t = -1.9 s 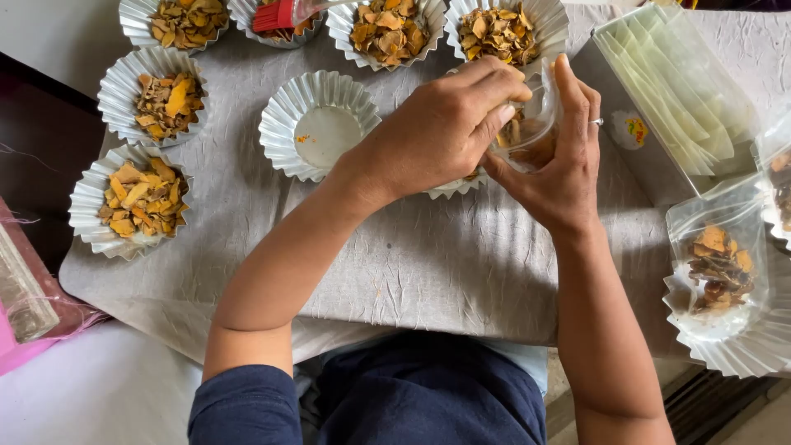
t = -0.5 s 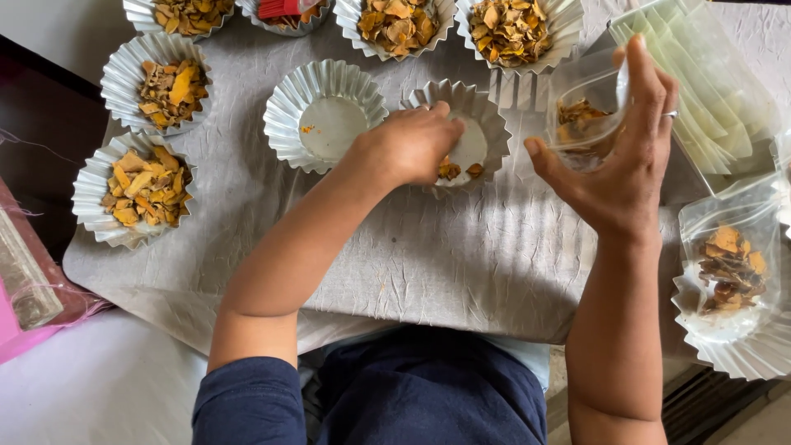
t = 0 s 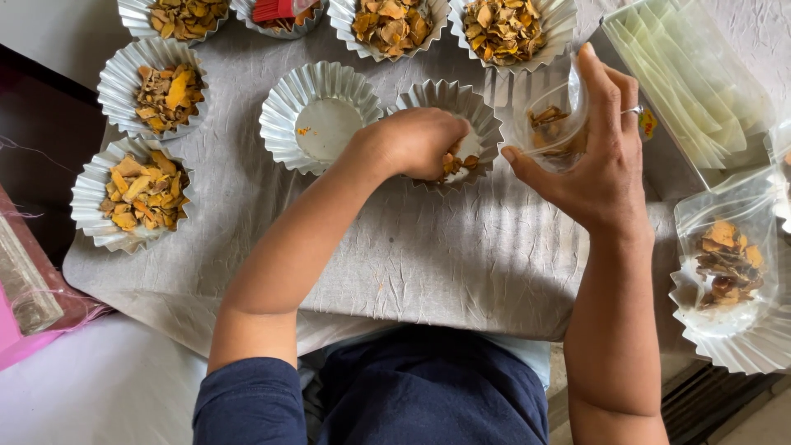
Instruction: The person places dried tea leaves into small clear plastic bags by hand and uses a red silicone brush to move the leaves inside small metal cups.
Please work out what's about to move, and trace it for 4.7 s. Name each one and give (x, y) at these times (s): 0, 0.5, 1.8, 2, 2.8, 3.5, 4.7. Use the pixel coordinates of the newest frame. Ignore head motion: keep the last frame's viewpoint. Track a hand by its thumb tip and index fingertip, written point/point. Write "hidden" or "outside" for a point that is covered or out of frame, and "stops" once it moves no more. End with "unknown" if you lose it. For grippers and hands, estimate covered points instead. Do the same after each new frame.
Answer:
clear plastic zip bag: (551, 121) (543, 124) (558, 117) (554, 116) (547, 118) (516, 134) (541, 123)
bunch of dried tea leaves: (457, 162) (443, 163) (444, 167) (442, 175) (451, 166) (503, 105) (538, 120)
left hand: (433, 165)/(457, 162) (428, 163)/(444, 151) (419, 163)/(427, 153) (425, 177)/(449, 139) (428, 158)/(437, 160) (524, 122)/(516, 107) (421, 145)/(435, 156)
right hand: (508, 153)/(586, 53) (501, 160)/(570, 57) (508, 137)/(603, 44) (504, 139)/(597, 46) (501, 138)/(586, 54) (479, 165)/(550, 69) (493, 146)/(583, 55)

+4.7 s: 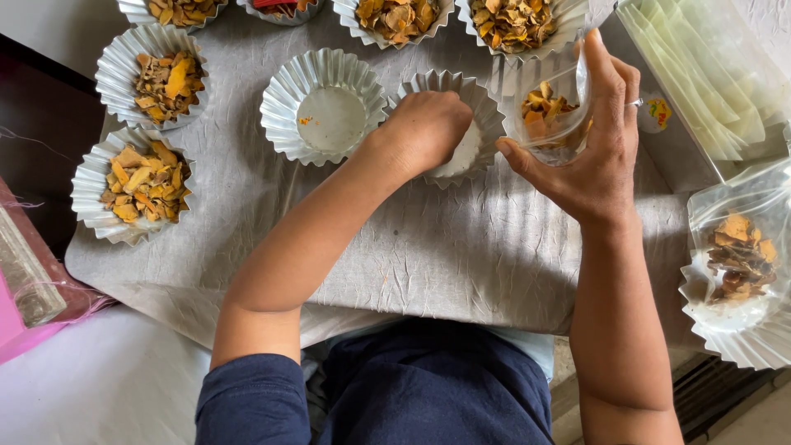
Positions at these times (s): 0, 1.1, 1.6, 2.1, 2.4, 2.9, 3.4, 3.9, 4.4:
clear plastic zip bag: (550, 111) (543, 112) (544, 112) (548, 111) (548, 110) (547, 112) (540, 112) (530, 130) (513, 160)
bunch of dried tea leaves: (546, 109) (540, 112) (542, 110) (544, 108) (545, 106) (543, 108) (536, 110) (523, 130) (503, 158)
left hand: (425, 135)/(439, 146) (422, 131)/(436, 140) (444, 117)/(440, 124) (499, 72)/(480, 63) (412, 146)/(443, 139) (423, 137)/(439, 147) (495, 72)/(494, 83) (515, 164)/(509, 138) (499, 174)/(496, 158)
right hand: (500, 136)/(595, 39) (494, 144)/(583, 44) (494, 144)/(588, 45) (492, 143)/(599, 43) (494, 137)/(597, 42) (493, 139)/(593, 47) (489, 142)/(587, 43) (469, 154)/(585, 52) (577, 128)/(543, 115)

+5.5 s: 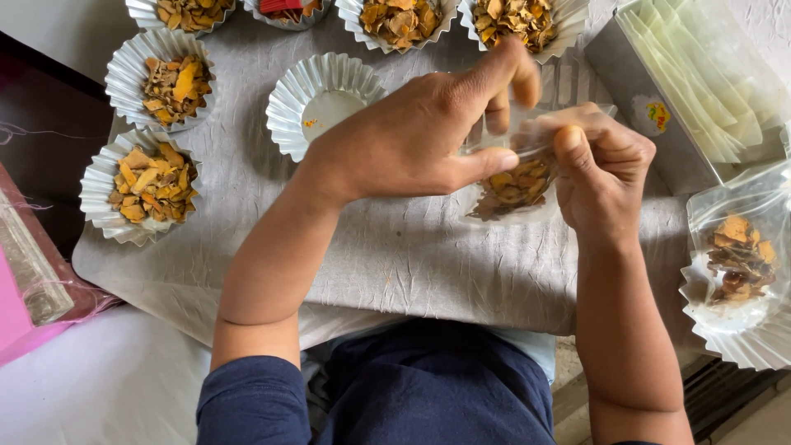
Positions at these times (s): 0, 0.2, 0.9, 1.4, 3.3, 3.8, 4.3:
clear plastic zip bag: (517, 173) (507, 159) (504, 181) (451, 106) (630, 248) (665, 236) outside
bunch of dried tea leaves: (514, 185) (499, 173) (498, 195) (449, 126) (629, 261) (661, 256) outside
left hand: (509, 170)/(521, 102) (506, 149)/(508, 129) (452, 174)/(430, 170) (358, 41)/(359, 9) (608, 214)/(611, 175) (620, 203)/(623, 162) outside
right hand: (567, 135)/(537, 131) (536, 150)/(527, 127) (536, 169)/(522, 160) (505, 164)/(506, 119) unknown

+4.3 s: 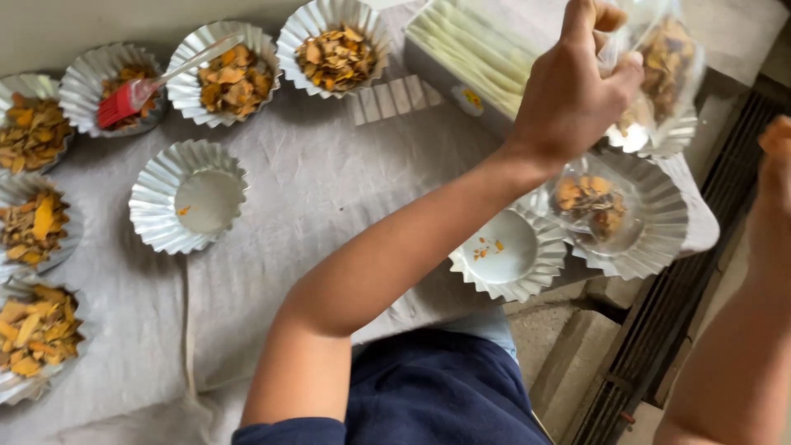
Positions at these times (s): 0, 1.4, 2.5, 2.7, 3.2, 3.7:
fluted metal cup: (508, 247) (477, 254) (499, 256) stops
fluted metal cup: (188, 197) (188, 197) (346, 176) stops
fluted metal cup of dried leaves: (27, 225) (27, 225) (27, 225) (14, 224) (121, 203) (238, 183)
long yellow dried leaf piece: (43, 218) (43, 218) (43, 218) (68, 213) (133, 200) (251, 185)
left hand: (639, 60)/(619, 27) (399, 260)/(422, 260) (267, 220)/(274, 199) (78, 256)/(70, 226) (171, 227)/(168, 213) (289, 217)/(277, 208)
right hand: (785, 145)/(773, 126) (564, 263)/(564, 242) (332, 297)/(330, 266) (324, 291)/(315, 265) (321, 277)/(307, 256) (323, 283)/(309, 260)

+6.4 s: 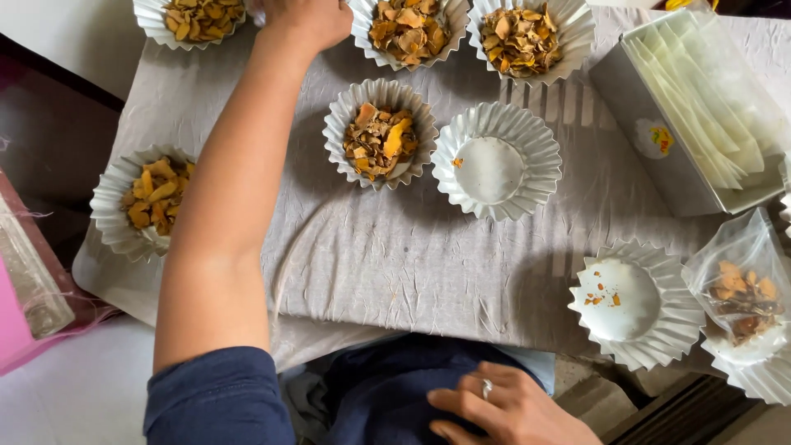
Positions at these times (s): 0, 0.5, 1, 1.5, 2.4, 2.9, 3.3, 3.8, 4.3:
red silicone brush with clear handle: hidden (268, 18) (279, 35) (296, 64) (292, 81) (267, 72) (274, 76) (291, 87) (310, 83)
long yellow dried leaf piece: (395, 138) (395, 138) (389, 141) (417, 160) (479, 204) stops
orange-brown dried leaf piece: hidden hidden hidden hidden hidden (367, 119) (381, 133) (391, 116) (429, 122)
right hand: (433, 423)/(436, 395) (403, 337)/(408, 321) (393, 166)/(395, 149) (424, 130)/(412, 92) (467, 128)/(487, 96) (378, 118)/(377, 117) (394, 137)/(391, 113) (401, 124)/(397, 121) (488, 149)/(501, 142)

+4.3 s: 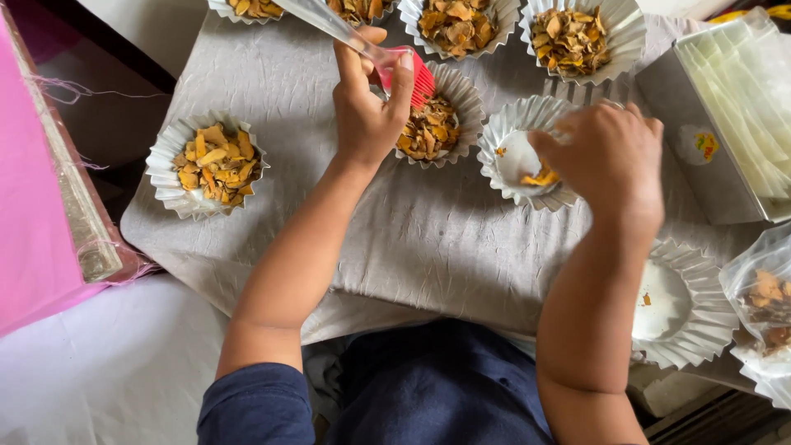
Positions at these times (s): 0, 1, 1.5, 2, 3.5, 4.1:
red silicone brush with clear handle: (374, 54) (383, 56) (374, 74) (377, 65) (389, 66) (412, 79)
orange-brown dried leaf piece: (474, 108) (562, 125) stops
left hand: (401, 62)/(378, 39) (395, 58)/(384, 39) (407, 74)/(389, 53) (410, 69)/(389, 50) (419, 69)/(396, 56) (443, 90)/(423, 69)
right hand: (531, 138)/(543, 133) (457, 124)/(463, 109) (471, 109)/(471, 103) (539, 123)/(550, 115) (437, 118)/(448, 119) (479, 93)/(483, 84)

